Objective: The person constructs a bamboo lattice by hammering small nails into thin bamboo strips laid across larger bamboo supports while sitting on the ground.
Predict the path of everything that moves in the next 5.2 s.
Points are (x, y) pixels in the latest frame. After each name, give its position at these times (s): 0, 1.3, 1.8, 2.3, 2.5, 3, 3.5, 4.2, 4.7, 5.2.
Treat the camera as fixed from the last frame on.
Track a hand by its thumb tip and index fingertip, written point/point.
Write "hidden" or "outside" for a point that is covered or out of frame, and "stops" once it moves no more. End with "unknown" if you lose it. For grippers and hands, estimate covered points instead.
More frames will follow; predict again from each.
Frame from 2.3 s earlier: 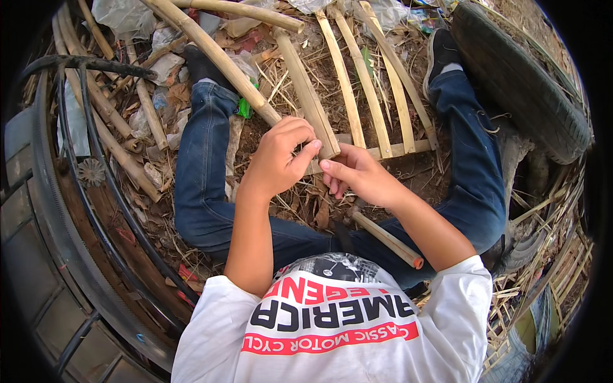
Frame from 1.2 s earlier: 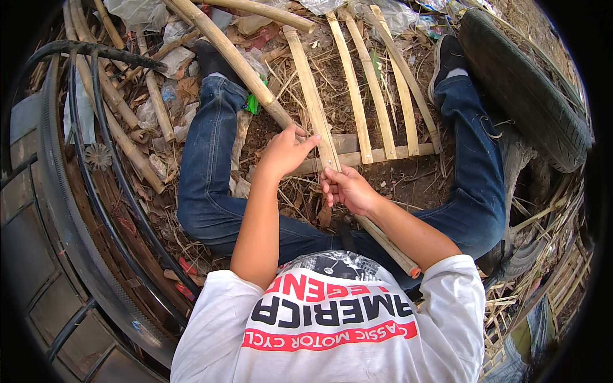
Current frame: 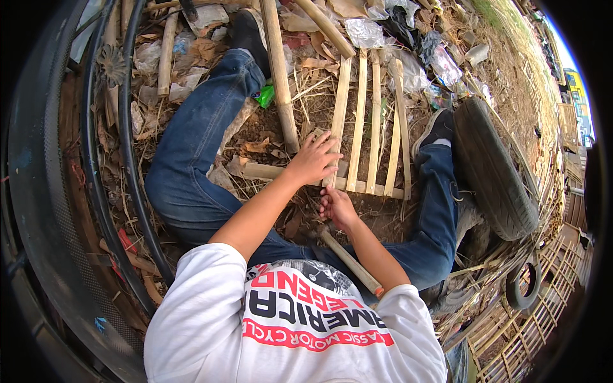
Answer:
wide flat bamboo strip: (339, 120) (340, 118) (341, 112) (339, 116) (336, 119) (341, 119) (341, 118) (372, 129) stops
hammer with bamboo handle: (348, 259) (361, 255) (349, 229) (342, 234) (353, 254) (341, 258) (339, 266) stops
left hand: (335, 169)/(340, 156) (339, 172)/(339, 157) (328, 168)/(340, 157) (341, 174)/(341, 157) (339, 171)/(335, 155) (335, 181)/(326, 179) (330, 179)/(320, 179) (367, 174)/(355, 177) stops
right hand: (329, 184)/(321, 194) (360, 270)/(357, 262) (347, 236)/(344, 233) (340, 245)/(339, 240) (351, 269)/(353, 257) (340, 272)/(350, 260) (332, 270)/(343, 257) (355, 179)/(354, 186) (362, 179)/(360, 197) (363, 178)/(360, 196)

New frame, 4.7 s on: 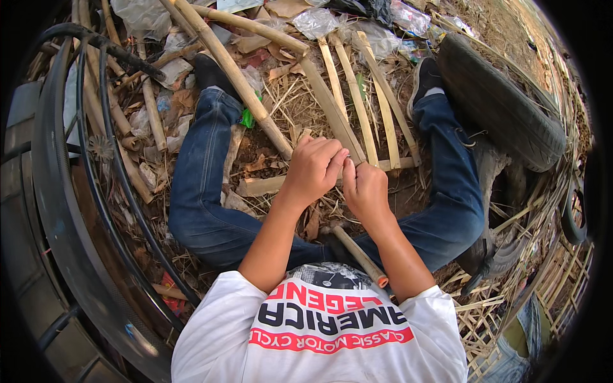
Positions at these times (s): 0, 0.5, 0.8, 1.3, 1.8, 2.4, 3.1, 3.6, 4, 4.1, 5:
wide flat bamboo strip: (332, 111) (330, 110) (330, 111) (332, 113) (325, 118) (319, 121) (310, 123) (309, 119) (314, 118) stops
left hand: (344, 152)/(336, 158) (346, 151)/(334, 158) (348, 155)/(338, 161) (348, 154)/(339, 160) (356, 158)/(347, 162) (352, 162)/(344, 168) (343, 158)/(336, 168) (346, 159)/(339, 163) (333, 150)/(342, 129) (338, 148)/(340, 129) (366, 148)/(338, 133)
right hand: (345, 161)/(353, 180) (345, 160)/(352, 178) (348, 162)/(356, 180) (351, 163)/(358, 183) (358, 165)/(362, 184) (359, 168)/(360, 182) (350, 166)/(353, 180) (354, 160)/(355, 172) (359, 167)/(361, 180) stops

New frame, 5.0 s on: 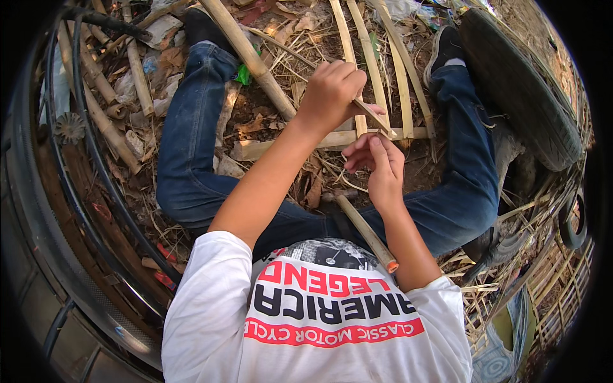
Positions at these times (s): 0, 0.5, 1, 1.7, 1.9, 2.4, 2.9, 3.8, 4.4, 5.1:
wide flat bamboo strip: (326, 75) (328, 72) (339, 63) (346, 75) (351, 75) (346, 81) (347, 81) (330, 91) (325, 75) (323, 81)
small metal nail: (380, 133) (380, 127) (395, 113) (405, 130) (408, 128) (401, 136) (404, 142) hidden hidden hidden
left hand: (383, 113)/(352, 92) (381, 109)/(359, 93) (385, 83)/(367, 76) (396, 90)/(376, 83) (396, 88)/(378, 83) (390, 94)/(374, 91) (389, 88)/(374, 84) (339, 160)/(354, 152) (334, 143)/(358, 129) (256, 104)/(256, 98)
right hand: (375, 133)/(355, 146) (372, 134)/(361, 151) (382, 116)/(368, 128) (397, 127)/(381, 153) (401, 124)/(384, 146) (395, 135)/(386, 163) (397, 139)/(382, 172) (425, 176)/(428, 189) (397, 146)/(404, 159) (370, 93)/(376, 104)

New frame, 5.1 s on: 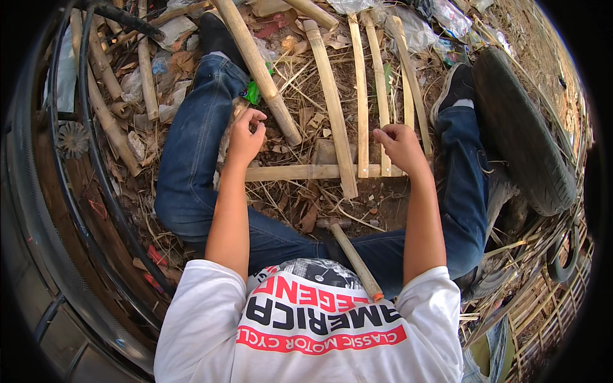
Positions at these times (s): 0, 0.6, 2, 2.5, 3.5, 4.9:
left hand: (262, 125)/(262, 119) (245, 127)/(247, 123) (382, 198)/(391, 198) (340, 152)/(348, 148) (330, 136)/(329, 125) (333, 125)/(328, 109)
right hand: (376, 130)/(381, 141) (372, 128)/(380, 125) (413, 233)/(416, 230) (416, 225)/(417, 226) (433, 248)/(431, 240) (449, 184)/(458, 180)

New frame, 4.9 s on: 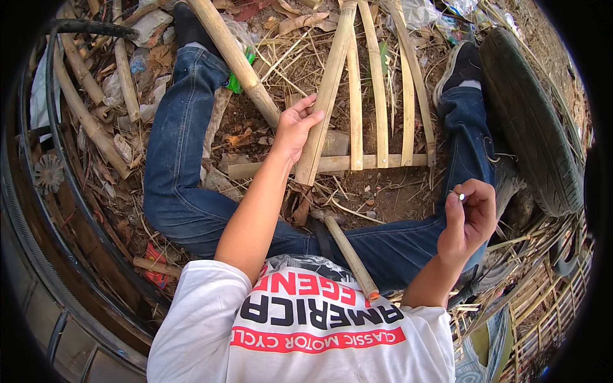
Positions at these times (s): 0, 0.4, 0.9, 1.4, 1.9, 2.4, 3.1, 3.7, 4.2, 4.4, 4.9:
wide flat bamboo strip: (327, 93) (316, 96) (319, 88) (319, 85) stops
small metal nail: (461, 197) (448, 199) (408, 191) (352, 178) (335, 167) (328, 163) (325, 160) (326, 158) (365, 155) (370, 156) (325, 173)
left hand: (323, 113)/(318, 95) (318, 119)/(309, 103) (322, 112)/(310, 96) (321, 110)/(311, 92) (321, 111)/(311, 93) (309, 159)/(313, 144) (316, 172)/(317, 153) (324, 164)/(321, 158) (324, 163)/(318, 164) stops
right hand: (451, 192)/(461, 188) (439, 196)/(448, 191) (402, 191)/(408, 187) (352, 184)/(353, 180) (337, 172)/(338, 169) (330, 167)/(330, 161) (328, 164)/(328, 158) (332, 166)/(328, 159) (369, 154)/(366, 150) (372, 158)/(371, 153) (325, 175)/(335, 169)

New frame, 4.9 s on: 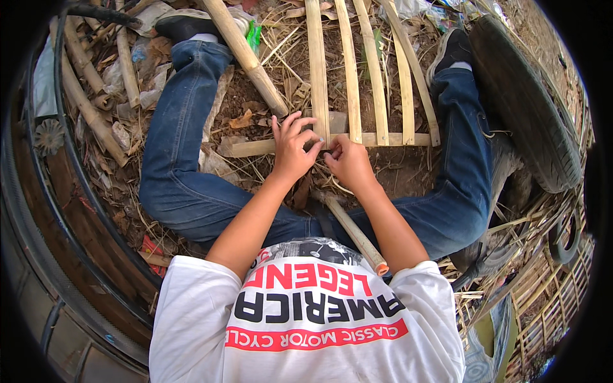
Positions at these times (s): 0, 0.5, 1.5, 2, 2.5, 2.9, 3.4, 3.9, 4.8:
hammer with bamboo handle: (354, 233) (354, 233) (358, 235) (385, 238) (347, 195) (346, 193) (345, 194) (354, 190) (350, 147)
small metal nail: (324, 153) (317, 136) (325, 138) (325, 138) (325, 140) (328, 141) (328, 141) (329, 138) hidden
right hand: (324, 155)/(333, 149) (320, 134)/(324, 140) (348, 233)/(359, 224) (387, 257)/(384, 228) (344, 197)/(353, 183) (344, 195)/(354, 181) (344, 194)/(352, 182) (354, 192)/(361, 183) (339, 146)/(351, 140)

